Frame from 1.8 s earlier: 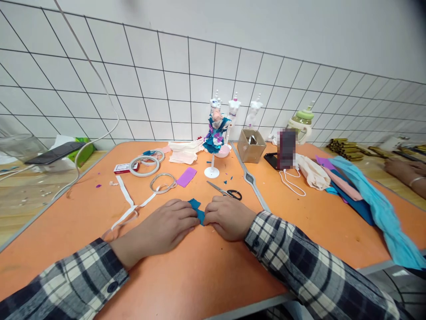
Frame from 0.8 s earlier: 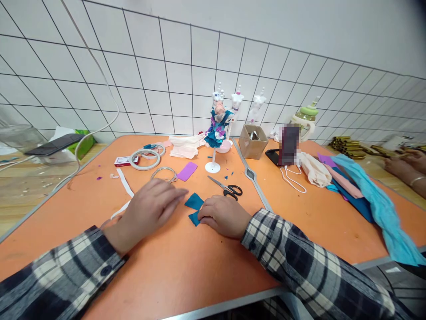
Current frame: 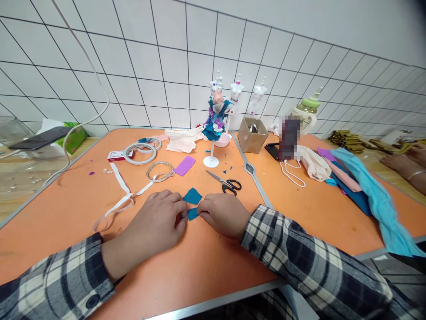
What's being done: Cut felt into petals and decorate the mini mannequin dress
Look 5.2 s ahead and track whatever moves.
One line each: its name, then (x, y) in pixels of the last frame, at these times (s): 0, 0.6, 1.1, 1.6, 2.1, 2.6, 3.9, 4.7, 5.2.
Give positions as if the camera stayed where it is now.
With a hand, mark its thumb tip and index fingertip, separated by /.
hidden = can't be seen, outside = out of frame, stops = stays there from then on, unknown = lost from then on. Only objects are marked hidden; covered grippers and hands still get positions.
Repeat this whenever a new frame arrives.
teal felt piece: (192, 206) (195, 202) (193, 201) (194, 198) (194, 196) (194, 201) (196, 203) stops
left hand: (183, 216)/(184, 220) (191, 214)/(191, 216) (193, 214)/(194, 213) (193, 213)/(193, 215) (192, 206)/(192, 208) (192, 207)/(193, 211) (190, 205)/(196, 206) (191, 206)/(193, 210) (190, 206)/(193, 209)
right hand: (201, 213)/(201, 216) (199, 212)/(202, 213) (197, 212)/(200, 213) (198, 211)/(201, 214) (197, 207)/(198, 210) (200, 207)/(202, 210) (202, 204)/(201, 206) stops

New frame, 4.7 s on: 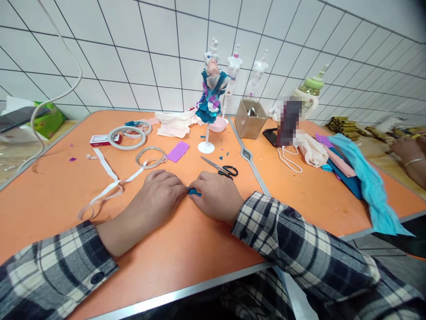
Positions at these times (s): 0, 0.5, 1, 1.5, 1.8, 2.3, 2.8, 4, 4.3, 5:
teal felt piece: (194, 191) (190, 192) (187, 188) (185, 185) (184, 183) (181, 179) (182, 181) (195, 179) (196, 177) (194, 206)
left hand: (184, 193)/(187, 196) (183, 193)/(187, 196) (186, 194)/(192, 181) (188, 193)/(190, 192) (187, 193)/(187, 196) (174, 182)/(175, 186) (177, 184)/(176, 188) (187, 184)/(188, 189) (185, 184)/(189, 190) (174, 196)/(189, 198)
right hand: (192, 194)/(193, 190) (193, 193)/(195, 190) (194, 188)/(196, 188) (193, 192)/(195, 191) (192, 193)/(195, 192) (235, 159)/(231, 159) (231, 168)/(228, 171) (186, 186)/(190, 189) (188, 184)/(193, 189) (191, 203)/(192, 191)

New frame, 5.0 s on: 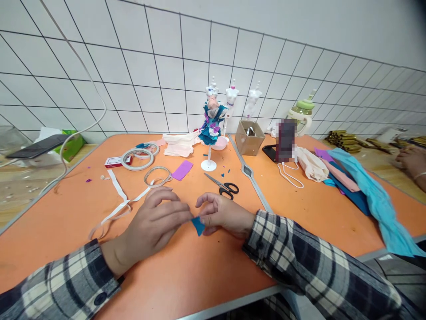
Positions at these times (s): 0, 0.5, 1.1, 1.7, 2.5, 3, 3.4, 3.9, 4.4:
teal felt piece: (198, 225) (202, 242) (186, 216) (198, 202) (196, 205) (203, 253) (203, 239) (203, 236) (203, 228)
left hand: (180, 216)/(194, 217) (190, 231)/(197, 239) (190, 215)/(192, 219) (186, 208)/(185, 210) (188, 207)/(191, 213) (194, 246)/(196, 257) (190, 237)/(197, 242) (191, 232)/(196, 236) (193, 228)/(194, 232)
right hand: (195, 222)/(197, 209) (199, 230)/(197, 221) (197, 217)/(192, 215) (193, 206)/(195, 213) (192, 214)/(195, 213) (194, 247)/(197, 244) (197, 219)/(199, 218) (201, 225)/(201, 225) (197, 227)/(198, 228)

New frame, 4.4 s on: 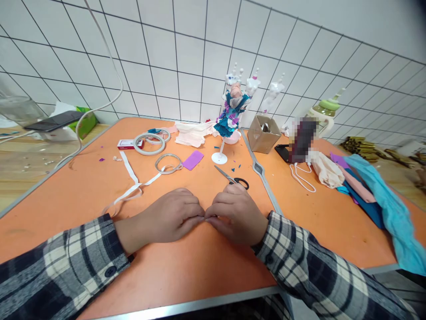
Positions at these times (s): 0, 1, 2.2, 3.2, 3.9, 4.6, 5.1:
teal felt piece: (212, 219) (213, 204) (210, 206) (180, 178) (191, 185) (192, 181) (194, 181)
black-handled scissors: (232, 180) (232, 180) (232, 180) (222, 183) (211, 203) (214, 201) (215, 202)
left hand: (202, 218)/(202, 222) (205, 206)/(206, 214) (205, 209)/(206, 207) (182, 175)/(181, 177) (193, 187)/(193, 186) (193, 184)/(192, 188) (198, 186)/(194, 190)
right hand: (207, 217)/(208, 218) (207, 207)/(207, 206) (208, 211)/(205, 210) (229, 196)/(227, 184) (206, 226)/(210, 206) (208, 220)/(211, 210) (209, 221)/(210, 209)

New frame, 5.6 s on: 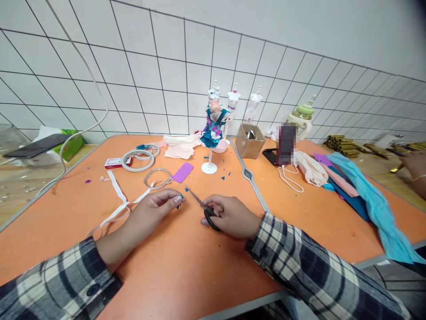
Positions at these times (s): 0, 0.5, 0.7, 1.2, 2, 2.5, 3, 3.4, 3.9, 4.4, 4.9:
teal felt piece: (180, 203) (181, 206) (181, 207) (186, 223) (199, 194) (186, 203) (197, 221) (199, 212) (188, 202) (171, 191) (177, 194)
black-handled scissors: (204, 207) (217, 194) (219, 191) (213, 193) (213, 193) (213, 193) (213, 193) (213, 193) (213, 194) (219, 191) (199, 223)
left hand: (185, 198)/(183, 203) (182, 200)/(188, 203) (183, 200)/(190, 205) (193, 218)/(189, 232) (193, 209)/(195, 214) (191, 208)/(193, 208) (201, 227)/(196, 233) (197, 217)/(202, 212) (189, 207)/(186, 212) (172, 191)/(173, 192) (177, 197)/(179, 202)
right hand: (202, 223)/(204, 211) (216, 204)/(218, 196) (220, 201)/(219, 188) (205, 220)/(196, 202) (211, 199)/(209, 198) (198, 214)/(200, 212) (195, 229)/(195, 221) (196, 217)/(200, 212) (221, 202)/(214, 194) (229, 197)/(221, 190) (196, 255)/(201, 230)

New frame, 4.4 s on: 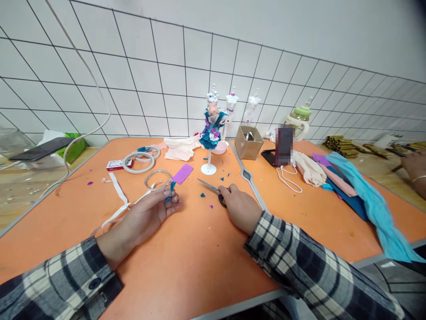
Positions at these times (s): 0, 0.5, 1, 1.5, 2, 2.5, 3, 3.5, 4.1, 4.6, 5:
teal felt piece: (171, 191) (177, 194) (184, 201) (181, 198) (183, 198) (184, 198) (183, 197) (185, 201) stops
black-handled scissors: (218, 191) (197, 221) (200, 220) (201, 217) (201, 216) (200, 217) stops
left hand: (172, 192)/(172, 193) (177, 197)/(179, 202) (183, 206)/(182, 211) (180, 201)/(180, 207) (180, 202)/(180, 209) (180, 202)/(180, 209) (180, 202)/(180, 207) (183, 206)/(181, 212) (184, 207)/(182, 212) stops
right hand: (228, 197)/(221, 191) (195, 254)/(200, 229) (196, 241)/(200, 228) (197, 238)/(200, 226) (197, 239)/(199, 226) (197, 237)/(199, 226) (197, 236)/(201, 228) stops

